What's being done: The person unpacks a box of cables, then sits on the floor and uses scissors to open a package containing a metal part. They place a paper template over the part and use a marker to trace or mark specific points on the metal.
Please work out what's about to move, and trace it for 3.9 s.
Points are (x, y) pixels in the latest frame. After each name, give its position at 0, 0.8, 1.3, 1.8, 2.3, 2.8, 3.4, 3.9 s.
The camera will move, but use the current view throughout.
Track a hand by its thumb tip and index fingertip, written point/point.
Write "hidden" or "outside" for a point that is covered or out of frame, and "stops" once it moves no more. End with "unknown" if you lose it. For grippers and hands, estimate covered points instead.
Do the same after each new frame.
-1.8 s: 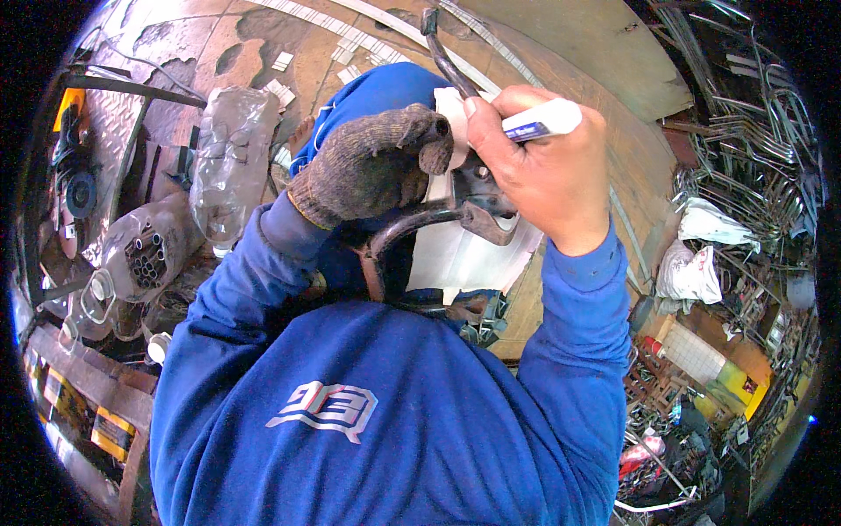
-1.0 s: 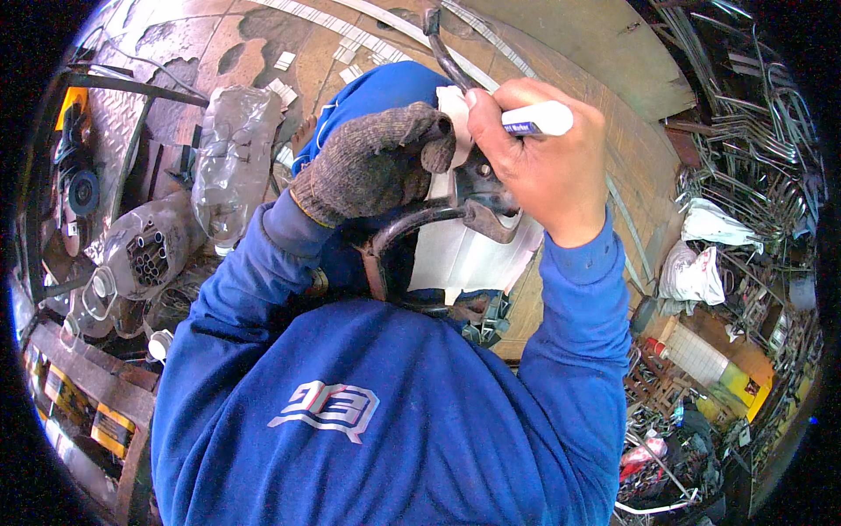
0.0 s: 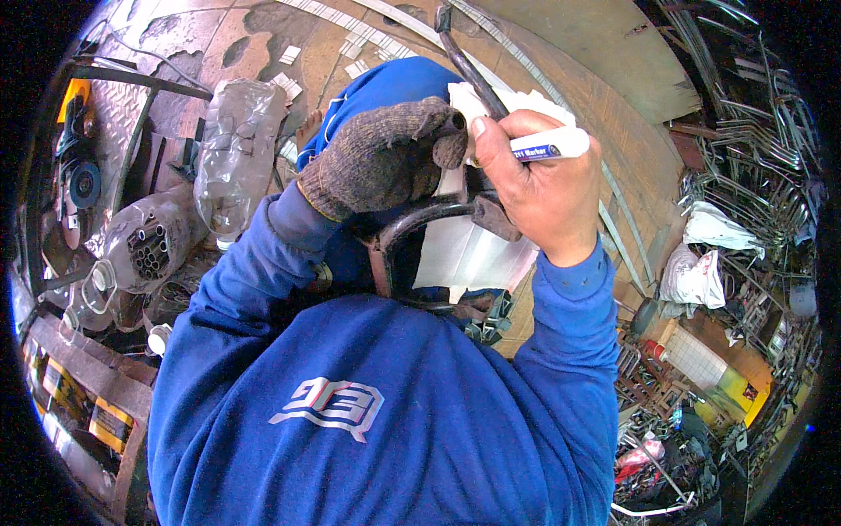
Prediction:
white paint marker: (539, 147) (582, 151) (423, 260) (415, 237) (403, 239) (398, 233) (593, 248) (613, 198)
black metal bracket with curved tubes: (476, 188) (486, 173) (487, 173) (484, 173) (488, 172) (477, 170) (490, 174) (485, 174)
white paper template: (467, 250) (471, 247) (540, 170) (541, 172) (541, 180) (535, 175) (548, 173) (539, 187)
black marker cap: (456, 121) (446, 118) (435, 120) (432, 118) (425, 117) (405, 115) (422, 120) (413, 124)
left hand: (433, 138)/(452, 146) (428, 145)/(445, 139) (420, 145)/(432, 132) (420, 150)/(431, 133) (420, 139)/(434, 122) (384, 96)/(409, 119) (402, 97)/(406, 141) (400, 122)/(418, 131)
right hand: (477, 130)/(498, 148) (509, 137)/(521, 136) (391, 262)/(410, 241) (391, 229)/(414, 212) (379, 229)/(417, 222) (388, 222)/(428, 213) (565, 224)/(584, 200) (596, 184)/(592, 167)

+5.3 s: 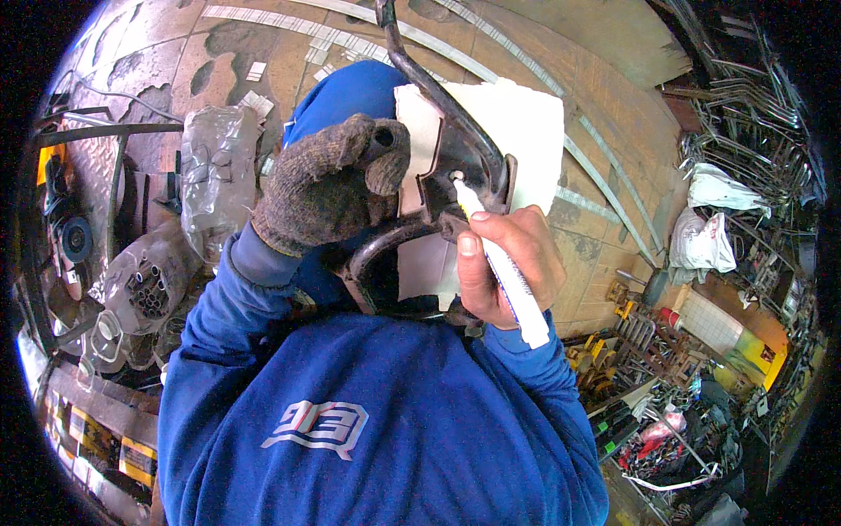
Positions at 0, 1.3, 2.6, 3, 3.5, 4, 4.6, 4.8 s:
white paint marker: (501, 263) (510, 259) (450, 218) (471, 244) (509, 265) (498, 260) stops
black metal bracket with curved tubes: (459, 176) (462, 179) (472, 146) (474, 159) (462, 178) stops
white paper template: (526, 164) (529, 165) (513, 131) (515, 137) (526, 157) stops
black marker cap: (384, 137) (398, 146) (402, 163) stops
left hand: (354, 123)/(385, 157) (368, 143)/(410, 147) (370, 170)/(406, 152) (374, 176)/(408, 159) (357, 158)/(410, 157) (360, 162)/(408, 153) (374, 164)/(414, 153) (361, 167)/(401, 150)
right hand: (463, 234)/(477, 215) (471, 232)/(488, 214) (438, 195)/(432, 171) (435, 222)/(443, 189) (474, 237)/(493, 219) (461, 230)/(478, 217) (463, 227)/(477, 218) (464, 225)/(480, 212)

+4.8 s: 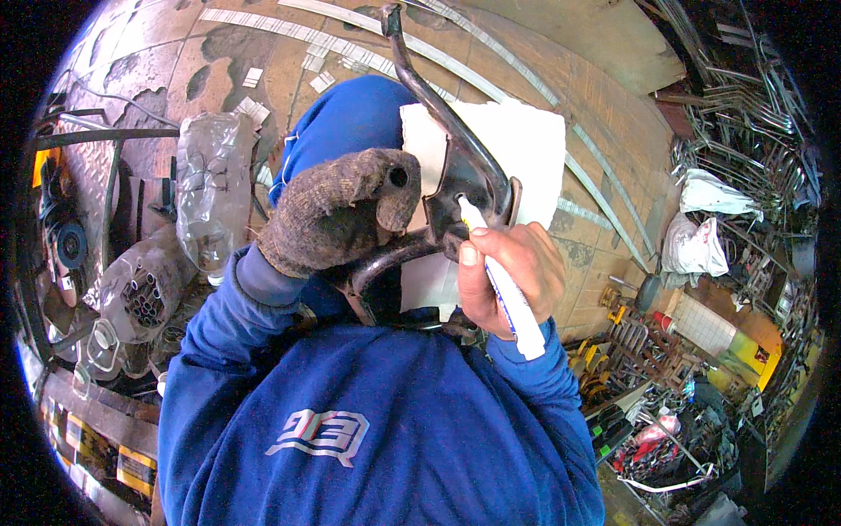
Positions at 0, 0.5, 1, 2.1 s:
white paint marker: (499, 276) (501, 277) (548, 270) (556, 105)
white paper template: (526, 171) (526, 171) (527, 178) (519, 209)
black marker cap: (397, 178) (397, 179) (386, 180) (352, 196)
left hand: (363, 183)/(402, 166) (377, 206)/(407, 178) (358, 185)/(398, 181) (442, 138)/(401, 107)
right hand: (464, 242)/(481, 230) (464, 243)/(481, 231) (499, 260)/(524, 237) (524, 103)/(503, 102)

